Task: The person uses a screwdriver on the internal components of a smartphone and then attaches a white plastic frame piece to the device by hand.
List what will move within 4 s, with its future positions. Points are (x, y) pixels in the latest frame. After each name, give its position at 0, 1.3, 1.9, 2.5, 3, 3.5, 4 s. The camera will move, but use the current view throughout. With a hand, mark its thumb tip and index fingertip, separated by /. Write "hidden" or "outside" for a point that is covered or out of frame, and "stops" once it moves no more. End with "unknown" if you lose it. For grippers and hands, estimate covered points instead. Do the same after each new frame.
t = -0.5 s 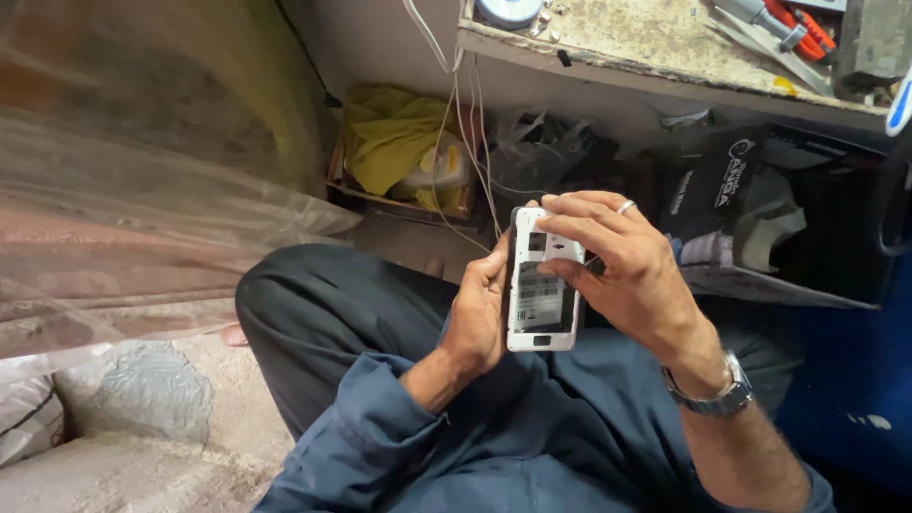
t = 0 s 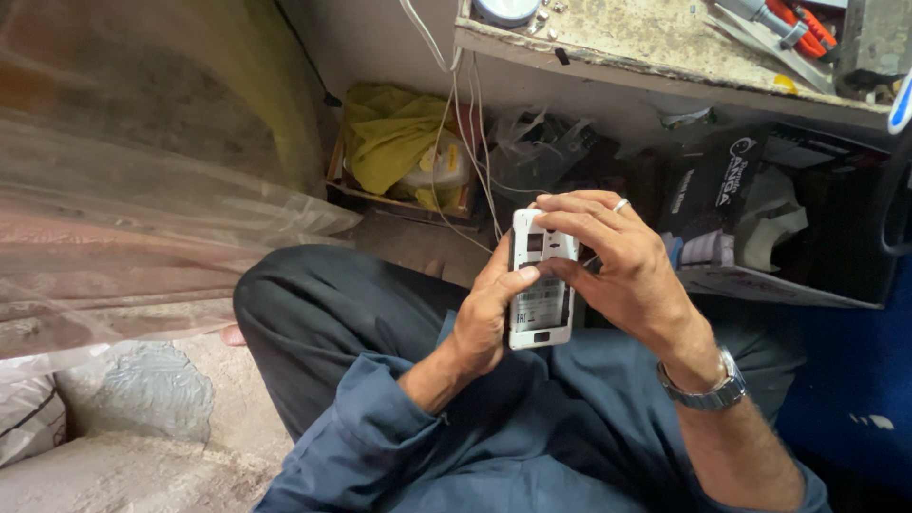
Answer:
smartphone with white plastic frame: (542, 279) (530, 299) (529, 320) (523, 326) (523, 326) (524, 315) (530, 299)
left hand: (526, 271)/(537, 217) (524, 255)/(533, 259) (517, 257)/(532, 265) (509, 253)/(532, 267) (508, 254)/(529, 267) (513, 257)/(528, 266) (524, 270)/(524, 266)
right hand: (545, 266)/(540, 217) (567, 275)/(557, 265) (548, 272)/(542, 261) (567, 255)/(539, 270) (565, 258)/(540, 270) (561, 271)/(542, 263) (562, 297)/(551, 268)

